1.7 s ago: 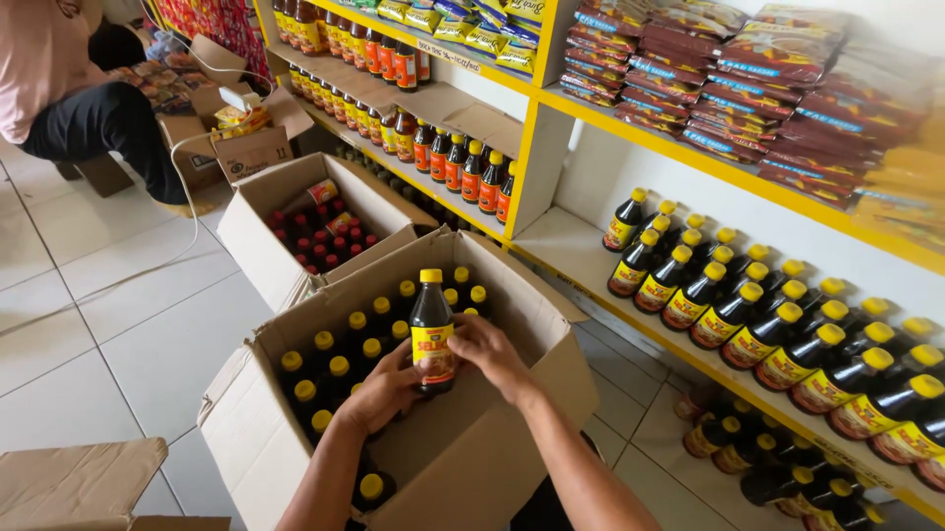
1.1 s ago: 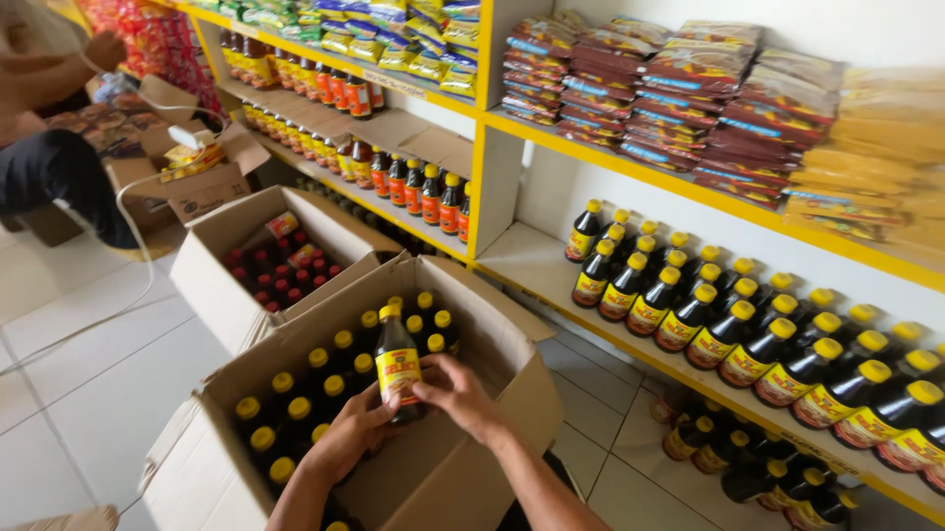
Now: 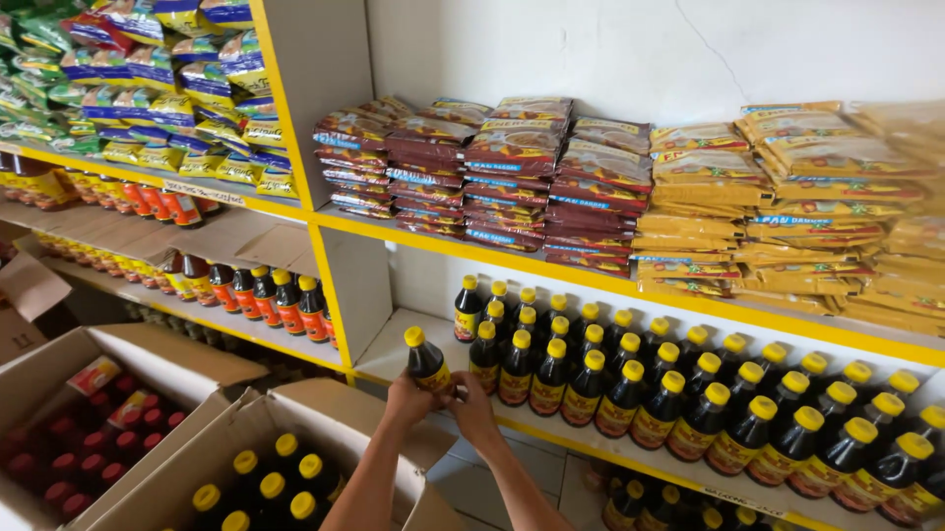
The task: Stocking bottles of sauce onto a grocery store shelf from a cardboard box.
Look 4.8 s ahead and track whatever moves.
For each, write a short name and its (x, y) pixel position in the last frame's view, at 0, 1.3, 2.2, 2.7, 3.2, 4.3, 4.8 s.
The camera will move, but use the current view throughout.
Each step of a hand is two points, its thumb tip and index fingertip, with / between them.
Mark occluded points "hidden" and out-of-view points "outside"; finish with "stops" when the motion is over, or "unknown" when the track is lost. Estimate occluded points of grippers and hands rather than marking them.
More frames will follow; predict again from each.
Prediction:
dark sauce bottle with yellow cap: (428, 366) (454, 340) (470, 326) stops
left hand: (448, 396)/(428, 371) (430, 385)/(422, 365) (432, 381)/(435, 361) (360, 430)/(365, 416) outside outside outside
right hand: (444, 397)/(446, 377) (433, 388)/(443, 358) (449, 390)/(462, 363) (371, 416)/(374, 390) outside (263, 512)/(259, 497) outside/(271, 529)

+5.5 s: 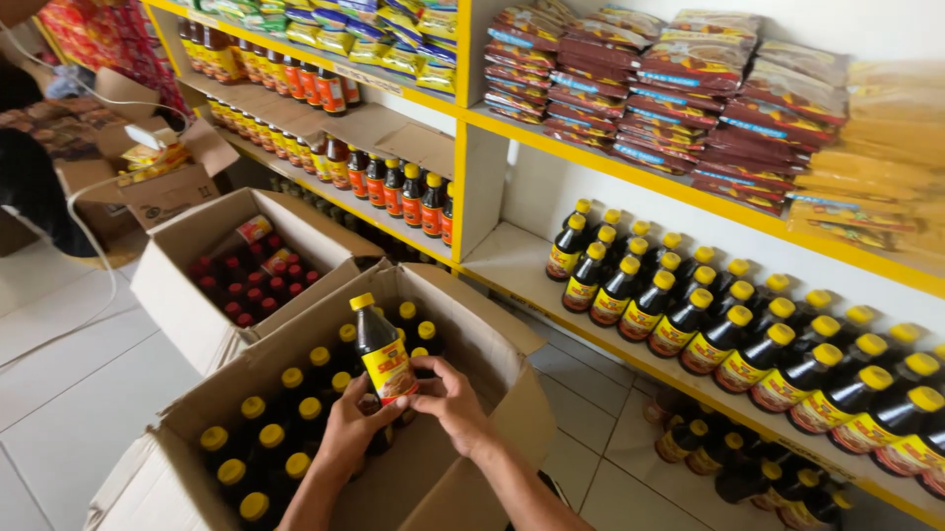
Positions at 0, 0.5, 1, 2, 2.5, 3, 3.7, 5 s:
dark sauce bottle with yellow cap: (384, 353) (483, 282) (536, 276) (557, 271) stops
left hand: (405, 400)/(391, 372) (499, 320)/(482, 296) (543, 309)/(522, 280) (537, 305)/(524, 265) (538, 297)/(523, 261) (543, 292)/(546, 279) (353, 400)/(355, 388) (322, 385)/(348, 376)
right hand: (407, 400)/(406, 367) (502, 318)/(505, 302) (539, 322)/(544, 297) (524, 325)/(535, 298) (519, 315)/(539, 287) (539, 311)/(538, 309) (343, 448)/(343, 447) (367, 387)/(358, 378)

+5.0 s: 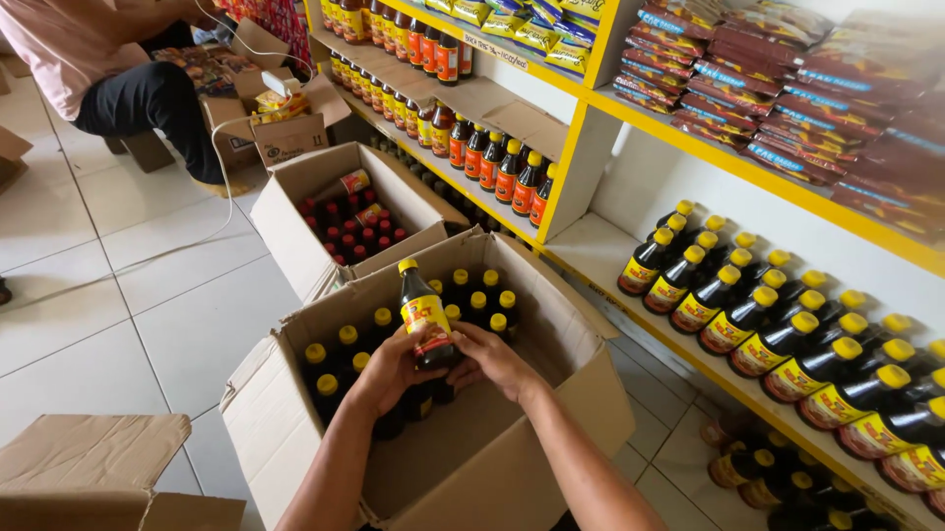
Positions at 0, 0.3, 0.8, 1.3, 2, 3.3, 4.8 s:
dark sauce bottle with yellow cap: (424, 316) (432, 314) (462, 305) (577, 240) (593, 254) (634, 225) (644, 221)
left hand: (414, 324)/(434, 323) (439, 353)/(437, 319) (464, 348)/(461, 309) (585, 272)/(569, 241) (584, 279)/(573, 250) (592, 271)/(599, 242) (398, 344)/(410, 327)
right hand: (455, 335)/(443, 326) (459, 338)/(450, 316) (482, 336)/(479, 306) (592, 270)/(593, 264) (581, 293)/(582, 280) (593, 241)/(593, 238) (417, 389)/(406, 371)

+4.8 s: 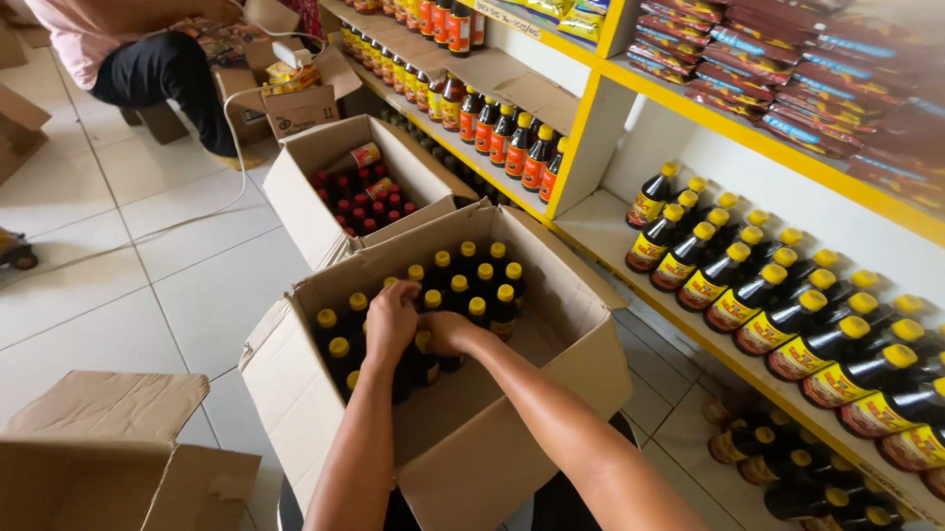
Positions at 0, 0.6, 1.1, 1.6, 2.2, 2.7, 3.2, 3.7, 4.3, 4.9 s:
dark sauce bottle with yellow cap: hidden (490, 308) (504, 289) (545, 274) (592, 233) (594, 229) (609, 206) (620, 187) (629, 176) (629, 179)
left hand: (406, 301)/(418, 286) (484, 337)/(493, 323) (495, 324)/(504, 310) (541, 312)/(533, 271) (591, 254)/(585, 226) (576, 250)/(576, 228) (576, 237)/(580, 214) (577, 231)/(581, 222) (576, 233)/(580, 223) (607, 238)/(604, 234)
right hand: (424, 347)/(414, 330) (485, 265)/(493, 258) (521, 294)/(510, 287) (560, 294)/(560, 279) (593, 253)/(607, 233) (582, 261)/(605, 232) (580, 245)/(593, 222) (586, 222)/(602, 198) (592, 214)/(613, 191) (605, 261)/(602, 253)

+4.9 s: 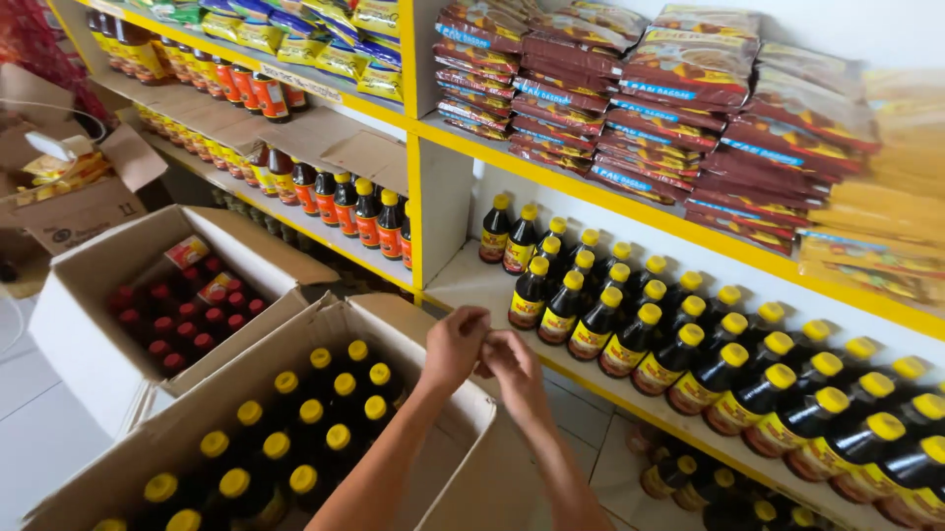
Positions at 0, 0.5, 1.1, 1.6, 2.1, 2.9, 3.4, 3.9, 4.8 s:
dark sauce bottle with yellow cap: hidden (330, 492) (341, 482) (340, 443) (343, 410) (475, 289) (496, 286) (504, 274) (523, 259)
left hand: (484, 318)/(482, 311) (320, 428)/(315, 424) (314, 468)/(307, 446) (354, 474)/(343, 446) (352, 439)/(353, 426) (486, 321)/(464, 299) (504, 318)/(476, 291) (486, 305)/(483, 268) (476, 305)/(479, 277)
right hand: (487, 348)/(482, 337) (334, 466)/(331, 431) (317, 450)/(342, 440) (377, 397)/(373, 399) (373, 428)/(369, 408) (485, 330)/(493, 312) (499, 340)/(500, 310) (492, 334)/(490, 300) (480, 306)/(507, 274)

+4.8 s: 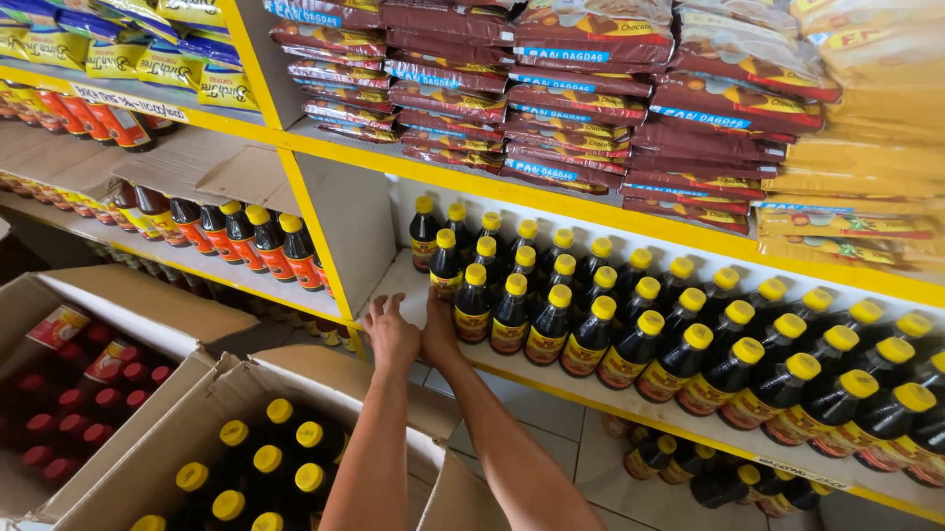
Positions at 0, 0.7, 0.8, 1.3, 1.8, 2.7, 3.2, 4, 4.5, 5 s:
dark sauce bottle with yellow cap: hidden hidden hidden outside outside outside (293, 530) (414, 312) (412, 289) (417, 265)
left hand: (404, 330)/(402, 296) (425, 333)/(423, 319) (441, 354)/(433, 339) unknown
right hand: (411, 325)/(434, 284) (427, 349)/(428, 314) (438, 368)/(439, 330) outside outside outside outside/(325, 522) (427, 366)/(425, 323) (411, 355)/(404, 324) (405, 329)/(407, 285)

